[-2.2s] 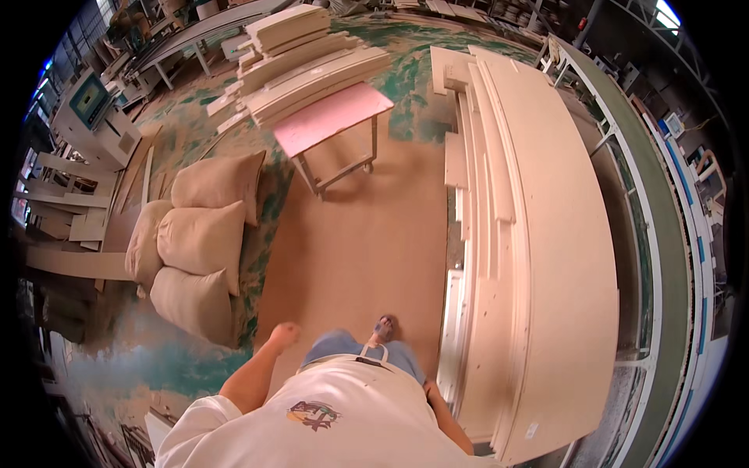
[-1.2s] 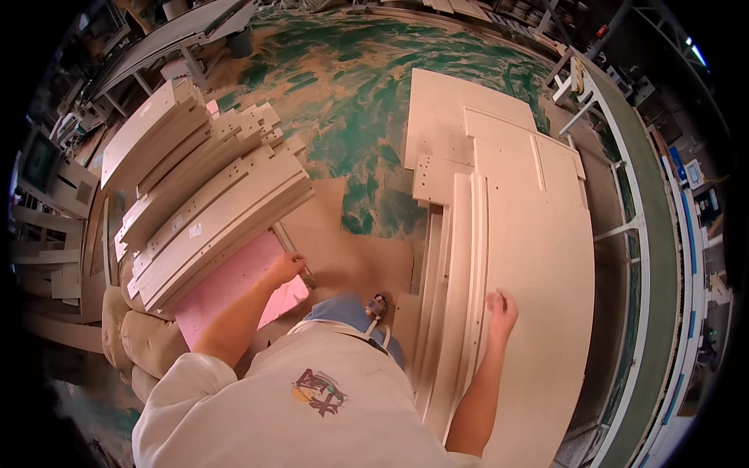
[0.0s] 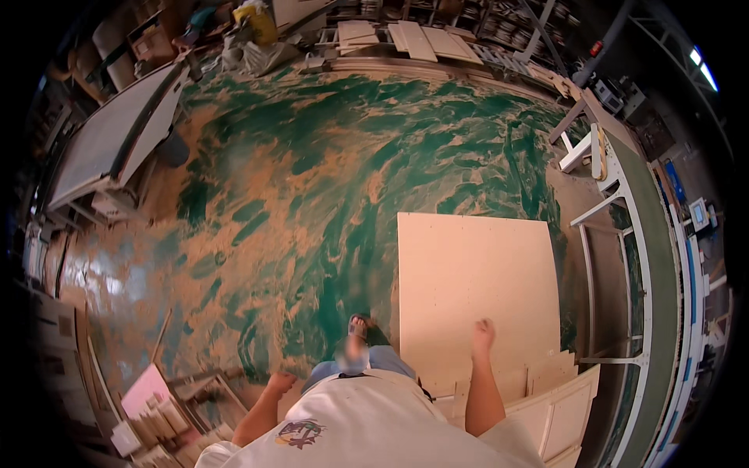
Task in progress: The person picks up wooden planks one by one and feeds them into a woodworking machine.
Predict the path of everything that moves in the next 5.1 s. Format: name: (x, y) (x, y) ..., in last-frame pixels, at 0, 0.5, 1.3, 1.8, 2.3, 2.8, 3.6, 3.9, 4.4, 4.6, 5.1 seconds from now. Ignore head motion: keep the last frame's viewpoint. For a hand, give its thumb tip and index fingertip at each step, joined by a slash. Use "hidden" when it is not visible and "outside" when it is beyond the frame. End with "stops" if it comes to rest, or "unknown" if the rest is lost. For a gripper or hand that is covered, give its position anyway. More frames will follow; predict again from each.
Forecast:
left hand: (254, 386)/(256, 389) (261, 257)/(262, 260) (325, 115)/(323, 116) (344, 91)/(342, 91) (404, 89)/(402, 90) (423, 92)/(422, 92) (467, 101)/(465, 102) (486, 98)/(484, 100) (482, 107)/(481, 108) (486, 114)/(485, 115) (481, 100)/(481, 102)
right hand: (426, 332)/(432, 326) (383, 282)/(385, 284) (400, 121)/(400, 124) (400, 139)/(398, 141) (446, 118)/(445, 119) (459, 122)/(457, 123) (511, 120)/(511, 120) (507, 121)/(507, 123) (510, 114)/(510, 115) (502, 107)/(501, 108) (504, 117)/(503, 119)

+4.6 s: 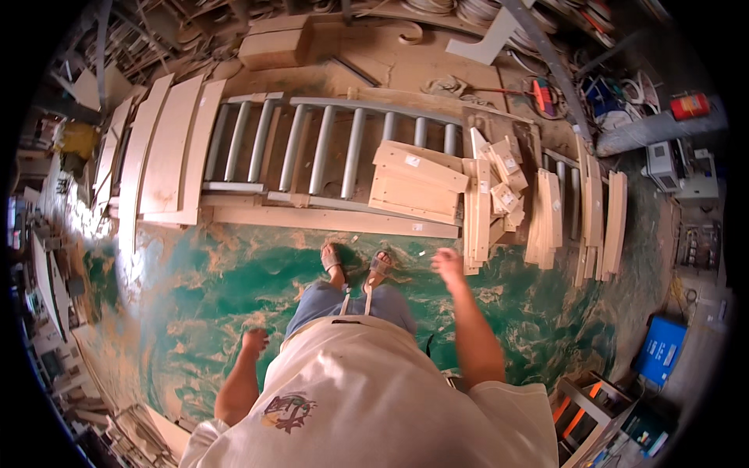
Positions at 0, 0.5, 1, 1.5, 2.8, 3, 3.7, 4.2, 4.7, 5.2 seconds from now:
stack of short planks with single end holes: (421, 166) (421, 166) (421, 166) (421, 166) (442, 208) (453, 209) (526, 235) (551, 215) (546, 211) (542, 214)
left hand: (268, 337)/(269, 337) (271, 280)/(275, 280) (315, 241)/(313, 242) (408, 186)/(403, 176) (426, 213)/(429, 220) (442, 214)/(443, 220) (518, 241)/(515, 242) (556, 216)/(539, 212) (547, 206)/(528, 208) (541, 208)/(538, 213)
right hand: (434, 253)/(433, 249) (421, 292)/(422, 291) (453, 315)/(453, 313) (439, 247)/(436, 248) (437, 219)/(453, 212) (449, 222)/(464, 214) (525, 246)/(530, 238) (553, 218)/(552, 217) (549, 213)/(546, 210) (543, 218)/(538, 214)

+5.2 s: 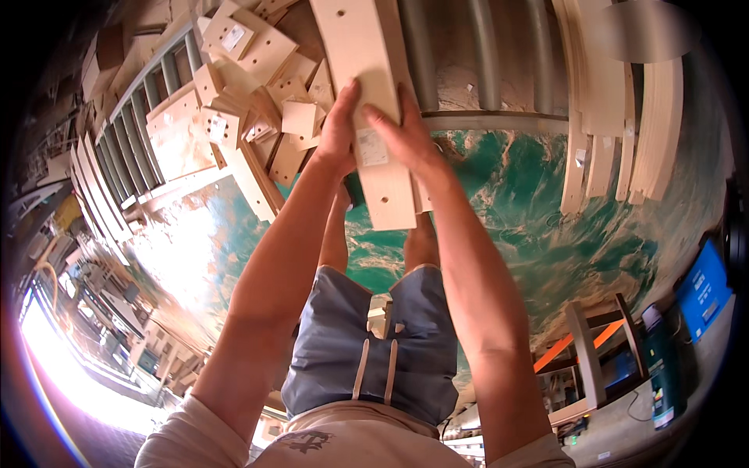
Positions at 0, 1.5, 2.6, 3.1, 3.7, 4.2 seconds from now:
stack of short planks with single end holes: (367, 94) (381, 114) (339, 129) (338, 128) (346, 128) (351, 128)
stack of longer planks with paired end holes: (401, 76) (401, 76) (401, 76) (401, 76) (422, 108) (416, 119)
left hand: (348, 81)/(379, 85) (348, 104)/(378, 98) (321, 117)/(346, 117) (323, 158)/(313, 151) (354, 133)/(323, 131) (360, 133)/(328, 129)
right hand: (364, 109)/(385, 86) (382, 126)/(393, 102) (338, 132)/(351, 117) (404, 138)/(404, 129) (407, 81)/(446, 39) (403, 90)/(442, 47)

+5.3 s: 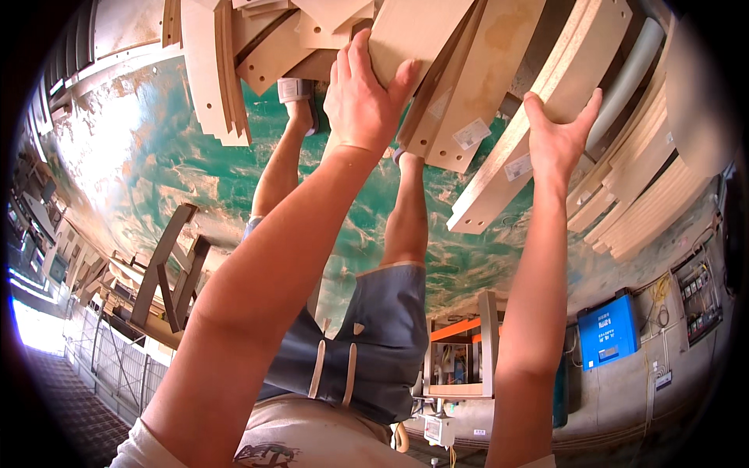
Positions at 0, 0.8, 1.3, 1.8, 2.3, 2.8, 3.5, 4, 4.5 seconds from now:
stack of short planks with single end holes: (412, 35) (412, 42) (415, 45) (421, 48) (405, 55) stops
stack of longer planks with paired end holes: (548, 111) (514, 84) (512, 76) (509, 87) (517, 48) (537, 92) (520, 50) (544, 98) (537, 81)
left hand: (419, 66)/(366, 32) (422, 69)/(368, 34) (421, 68)/(373, 36) (435, 68)/(386, 31) (516, 65)/(474, 43) (542, 143)/(507, 92) (517, 53)/(470, 34) (545, 133)/(508, 89) (539, 108)/(494, 66)
right hand: (528, 92)/(593, 94) (495, 45)/(575, 40) (488, 57)/(565, 38) (487, 58)/(571, 48) (523, 58)/(504, 56) (538, 133)/(518, 120) (518, 59)/(498, 56) (540, 133)/(527, 121) (536, 108)/(522, 98)

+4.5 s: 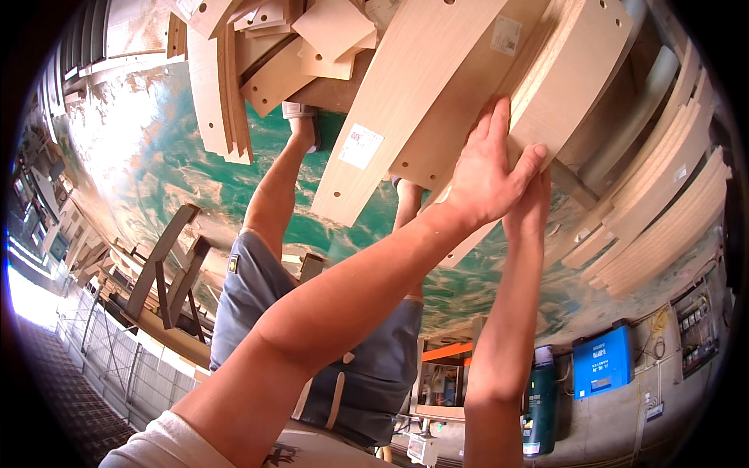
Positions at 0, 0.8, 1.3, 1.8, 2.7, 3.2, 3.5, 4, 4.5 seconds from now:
stack of longer planks with paired end holes: (545, 117) (608, 177) (553, 237) (581, 320) (588, 307) (612, 303) (638, 301) (629, 308) (621, 289)
left hand: (541, 153)/(498, 102) (600, 227)/(559, 145) (553, 255)/(534, 217) (586, 322)/(575, 303) (603, 300)/(591, 287) (621, 304)/(608, 292) (645, 312)/(634, 294) (637, 314)/(625, 298) (626, 308)/(609, 284)
right hand: (540, 149)/(527, 135) (585, 228)/(597, 178) (542, 273)/(549, 231) (567, 352)/(590, 319) (591, 258)/(587, 250) (625, 313)/(621, 289) (620, 334)/(622, 301) (622, 328)/(619, 302) (629, 239)/(635, 226)

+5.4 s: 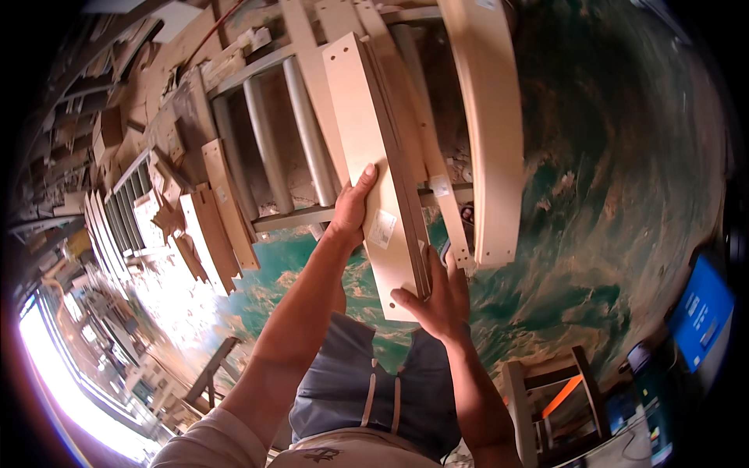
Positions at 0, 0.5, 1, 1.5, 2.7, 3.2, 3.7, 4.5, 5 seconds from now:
stack of longer planks with paired end holes: (380, 181) (522, 190) (571, 230) (413, 173) (363, 145) (374, 138) (372, 147) (285, 189) (272, 193)
stack of wide wooden boards: (337, 123) (337, 123) (337, 123) (337, 123) (400, 125) (418, 127) (404, 130) (319, 165) (309, 174)
left hand: (371, 168)/(383, 174) (534, 187)/(520, 186) (585, 226)/(567, 220) (427, 176)/(415, 177) (363, 151)/(349, 144) (366, 141)/(346, 136) (340, 138)/(339, 135) (257, 187)/(270, 180) (252, 187)/(257, 183)
right hand: (396, 295)/(432, 246) (520, 319)/(535, 286) (557, 351)/(569, 339) (451, 303)/(467, 278) (401, 130)/(428, 118) (412, 125)/(428, 121) (399, 131)/(419, 129) (308, 179)/(325, 163) (344, 176)/(358, 164)

